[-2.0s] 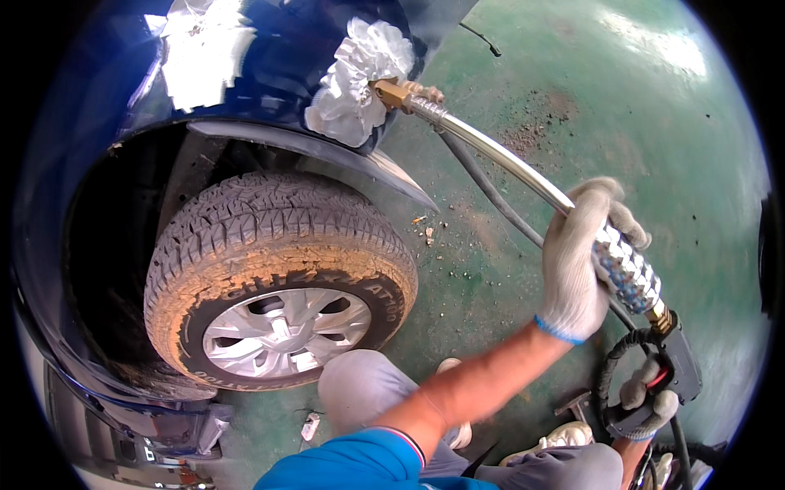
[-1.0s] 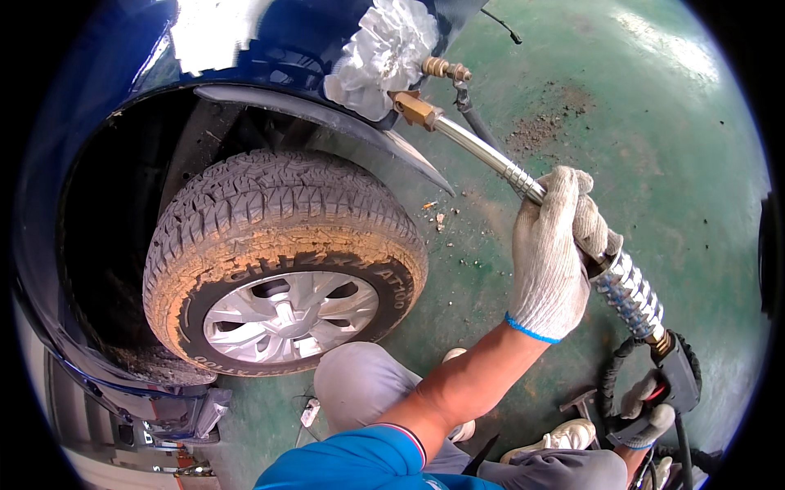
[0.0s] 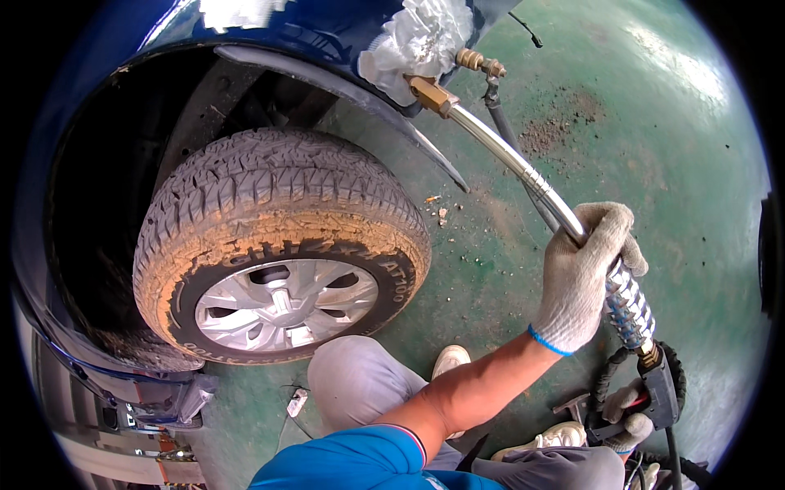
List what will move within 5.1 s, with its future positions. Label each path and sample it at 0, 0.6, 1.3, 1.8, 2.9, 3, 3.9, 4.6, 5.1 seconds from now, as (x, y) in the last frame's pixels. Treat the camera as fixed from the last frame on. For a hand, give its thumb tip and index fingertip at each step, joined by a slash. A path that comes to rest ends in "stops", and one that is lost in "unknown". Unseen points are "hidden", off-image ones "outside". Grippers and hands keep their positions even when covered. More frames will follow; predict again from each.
slide hammer dent puller with brass tip and black grip: (559, 211) (570, 208) (553, 194) (558, 192) (537, 177) (532, 173) (557, 203) (566, 213) (531, 180)
left hand: (616, 213)/(625, 216) (626, 229)/(629, 217) (580, 175)/(599, 191) (586, 171)/(600, 186) (529, 161)/(567, 240) (527, 159)/(563, 237) (589, 179)/(604, 188) (620, 235)/(624, 219) (531, 156)/(569, 231)
right hand: (634, 423)/(629, 403) (640, 428)/(637, 407) (642, 430)/(640, 407) (639, 429)/(638, 405) (645, 434)/(643, 407) (645, 435)/(642, 407) (646, 433)/(640, 410) (641, 432)/(636, 408) (651, 431)/(648, 406)

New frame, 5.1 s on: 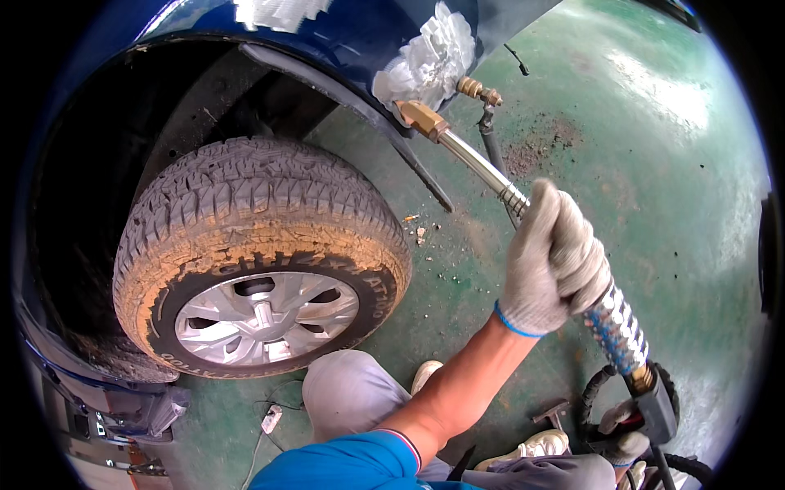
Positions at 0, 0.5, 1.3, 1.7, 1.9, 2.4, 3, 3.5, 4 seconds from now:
slide hammer dent puller with brass tip and black grip: (519, 205) (536, 210) (551, 227) (539, 222) (504, 207) (508, 229) (532, 224) (541, 240) (544, 239)
left hand: (528, 183)/(558, 249) (563, 183)/(586, 206) (541, 163)/(554, 164) (564, 200)/(586, 209) (525, 195)/(552, 270) (529, 221)/(549, 290) (565, 205)/(580, 220) (596, 237)/(601, 234) (598, 258)/(604, 243)
right hand: (635, 430)/(629, 408) (637, 422)/(625, 404) (635, 421)/(622, 399) (639, 419)/(627, 397) (639, 421)/(628, 398) (626, 416)/(615, 392) (625, 421)/(619, 394) stops

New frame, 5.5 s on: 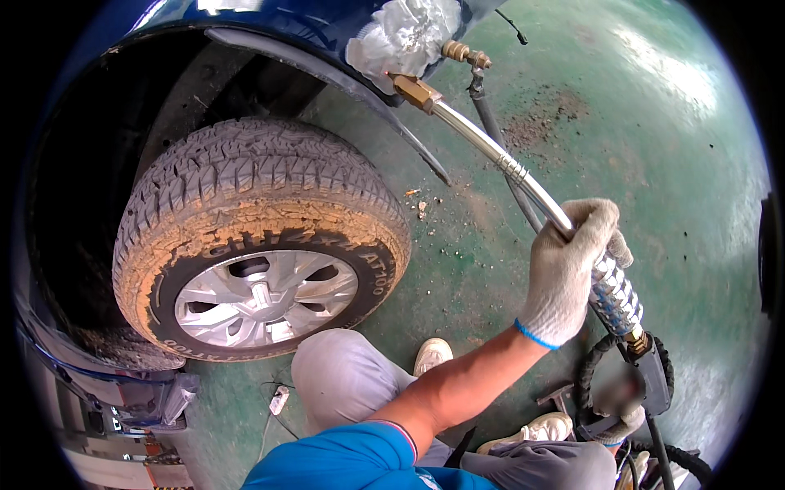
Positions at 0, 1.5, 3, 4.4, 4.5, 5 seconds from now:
slide hammer dent puller with brass tip and black grip: (549, 208) (526, 182) (556, 198) (525, 194) stops
left hand: (603, 209)/(609, 203) (548, 154)/(577, 190) (579, 178)/(595, 190) (549, 171)/(568, 189) stops
right hand: (626, 413)/(618, 381) (636, 406)/(624, 389) (646, 422)/(633, 403) (634, 408)/(621, 392) stops

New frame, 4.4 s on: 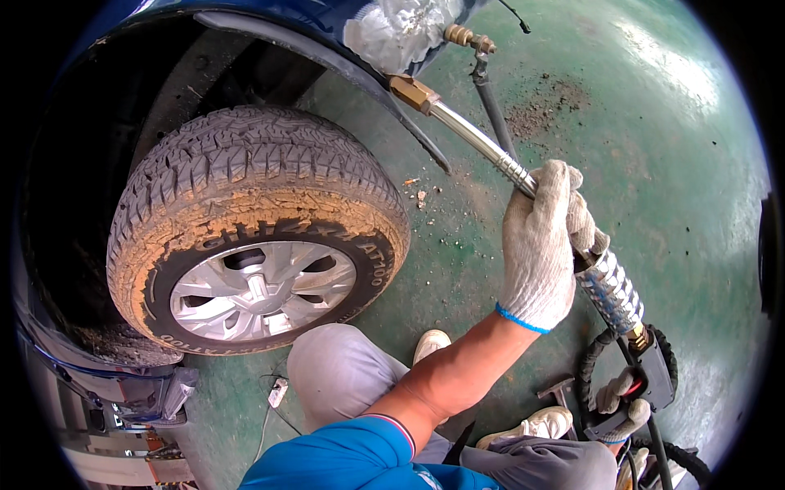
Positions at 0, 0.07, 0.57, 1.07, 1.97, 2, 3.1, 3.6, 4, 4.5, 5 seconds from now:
slide hammer dent puller with brass tip and black grip: (527, 184) (527, 183) (528, 183) (533, 196) (546, 207) (547, 207) (551, 215) (529, 184) (545, 198) (586, 269) (541, 201)
left hand: (553, 160)/(573, 178) (553, 161)/(573, 179) (554, 160)/(574, 177) (577, 173)/(586, 177) (607, 221)/(613, 208) (606, 218)/(611, 205) (577, 194)/(592, 187) (553, 159)/(592, 196) (598, 192)/(611, 195) (648, 315)/(654, 312) (578, 194)/(589, 181)
right hand: (635, 405)/(623, 388) (635, 405)/(623, 388) (633, 405)/(621, 388) (623, 405)/(612, 382) (630, 408)/(619, 384) (629, 407)/(619, 383) (625, 405)/(614, 379) (625, 408)/(618, 384) (629, 408)/(620, 383) (634, 423)/(625, 399) (627, 411)/(617, 388)

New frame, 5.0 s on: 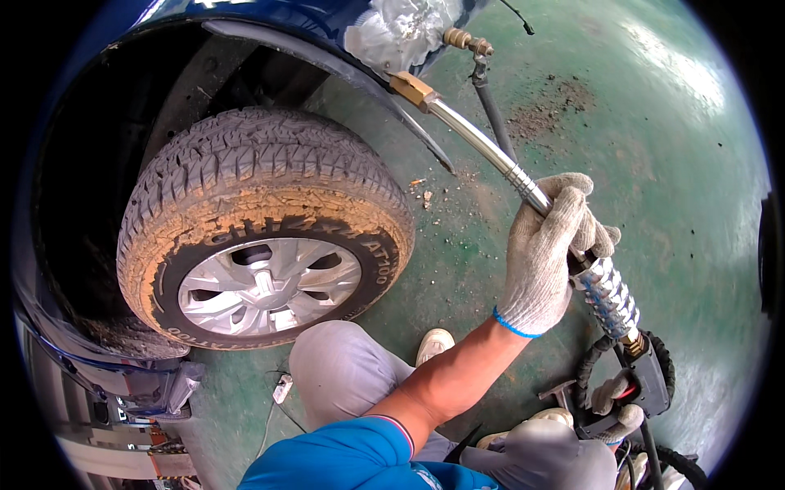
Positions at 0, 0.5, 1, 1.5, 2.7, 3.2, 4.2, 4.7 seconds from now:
slide hammer dent puller with brass tip and black grip: (540, 201) (537, 197) (556, 220) (536, 211) (545, 178) (545, 178) (530, 170) (531, 183)
left hand: (573, 193)/(585, 180) (567, 187)/(581, 175) (563, 170)/(571, 159) (577, 220)/(580, 195) (576, 166)/(577, 171) (578, 166)/(576, 170) (536, 155)/(573, 166) (559, 157)/(583, 181)

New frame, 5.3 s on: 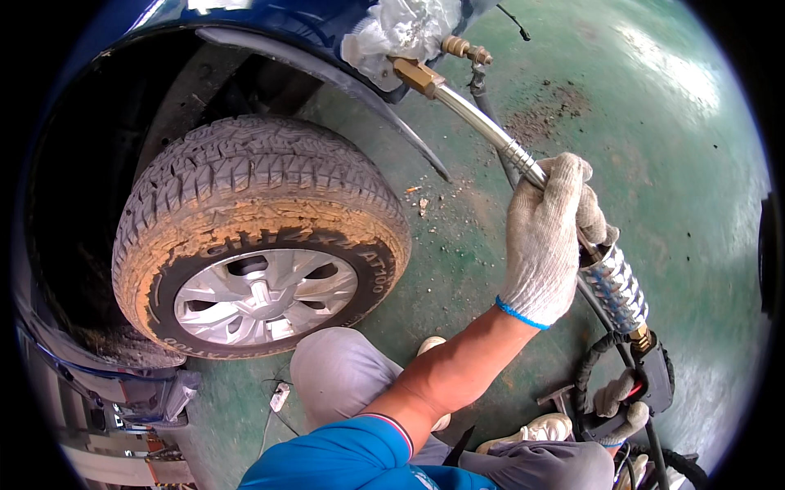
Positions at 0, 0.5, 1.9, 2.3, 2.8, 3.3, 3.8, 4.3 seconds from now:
slide hammer dent puller with brass tip and black grip: (537, 176) (553, 193) (539, 178) (538, 174) (554, 201) (550, 210) (517, 161) (543, 164)
left hand: (568, 156)/(580, 168) (560, 126)/(571, 126) (566, 155)/(587, 180) (566, 153)/(585, 173) (604, 199)/(610, 198) (602, 223)/(609, 208) (523, 146)/(558, 218) (577, 146)/(590, 163)

